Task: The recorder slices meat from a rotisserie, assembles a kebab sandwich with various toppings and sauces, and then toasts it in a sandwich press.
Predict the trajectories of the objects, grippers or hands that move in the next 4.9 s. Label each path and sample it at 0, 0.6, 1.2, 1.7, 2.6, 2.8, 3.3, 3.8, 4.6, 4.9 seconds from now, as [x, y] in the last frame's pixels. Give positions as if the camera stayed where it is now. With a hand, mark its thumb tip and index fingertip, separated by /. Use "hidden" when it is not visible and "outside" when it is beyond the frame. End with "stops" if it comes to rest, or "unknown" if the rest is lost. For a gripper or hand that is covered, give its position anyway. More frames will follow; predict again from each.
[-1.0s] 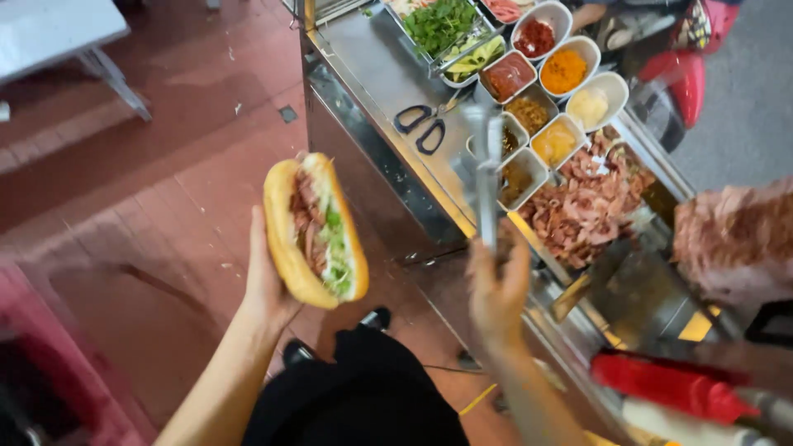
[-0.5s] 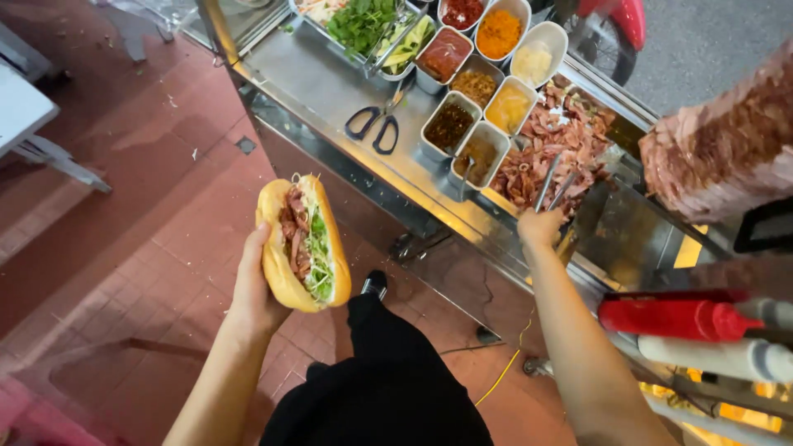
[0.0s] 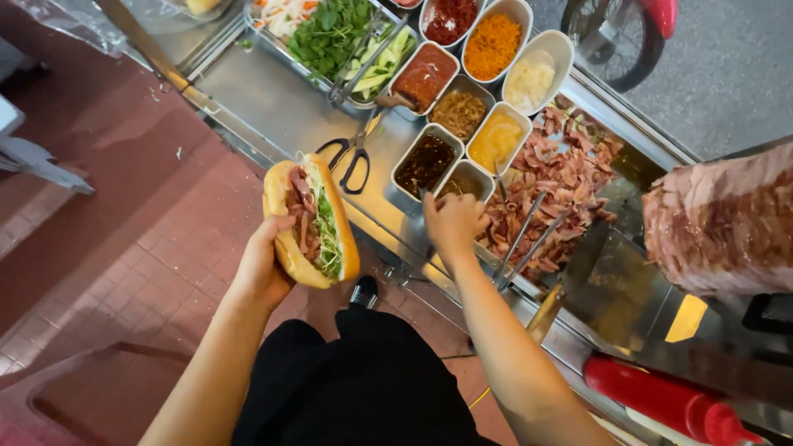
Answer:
filled baguette sandwich: [311, 221] [355, 171] [365, 158] [354, 161] [340, 172] [325, 167] [187, 264] outside outside outside
metal serving tongs: [527, 242] [527, 242] [527, 242] [527, 242] [527, 242] [536, 230] [321, 208] outside outside outside
metal sauce spoon: [424, 198] [433, 161] [363, 141] [381, 143] [406, 181] [406, 181] hidden hidden hidden hidden
left hand: [288, 218]/[307, 203] [339, 168]/[356, 161] [347, 162]/[363, 145] [332, 163]/[352, 147] [304, 141]/[344, 142] [291, 126]/[359, 138] [118, 280]/[189, 224] outside outside outside
right hand: [426, 193]/[445, 204] [442, 203]/[451, 215] [382, 193]/[392, 203] [399, 193]/[407, 203] [496, 228]/[516, 234] [503, 248]/[518, 249] [310, 292]/[329, 247] outside outside outside

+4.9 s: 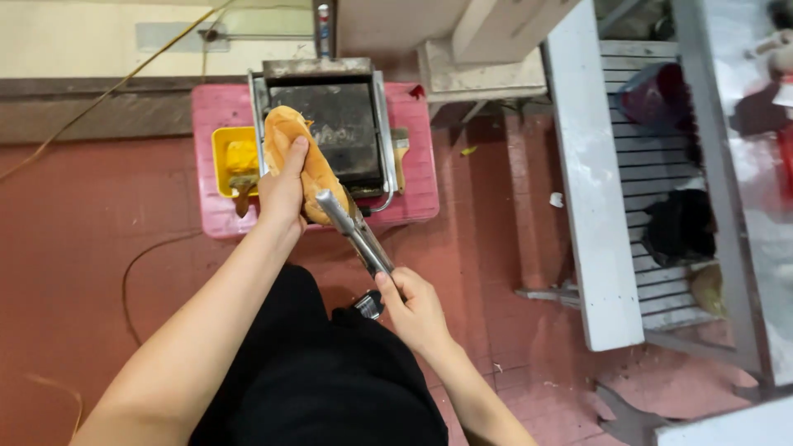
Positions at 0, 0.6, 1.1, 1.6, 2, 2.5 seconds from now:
filled baguette sandwich: [304, 166] [364, 197] [378, 212] [328, 149] hidden hidden
metal serving tongs: [357, 238] [391, 262] [396, 268] [352, 182] [343, 200] [359, 211]
sandwich press lid with handle: [325, 134] [325, 134] [252, 33] outside [305, 71] [313, 80]
left hand: [300, 141]/[297, 139] [312, 191]/[311, 204] [312, 120]/[319, 138] [338, 40]/[319, 79] [351, 228]/[336, 191] [352, 236]/[342, 195]
right hand: [380, 276]/[387, 298] [396, 292]/[406, 317] [398, 296]/[403, 322] [355, 205]/[359, 223] [347, 216]/[348, 222] [370, 230]/[374, 246]

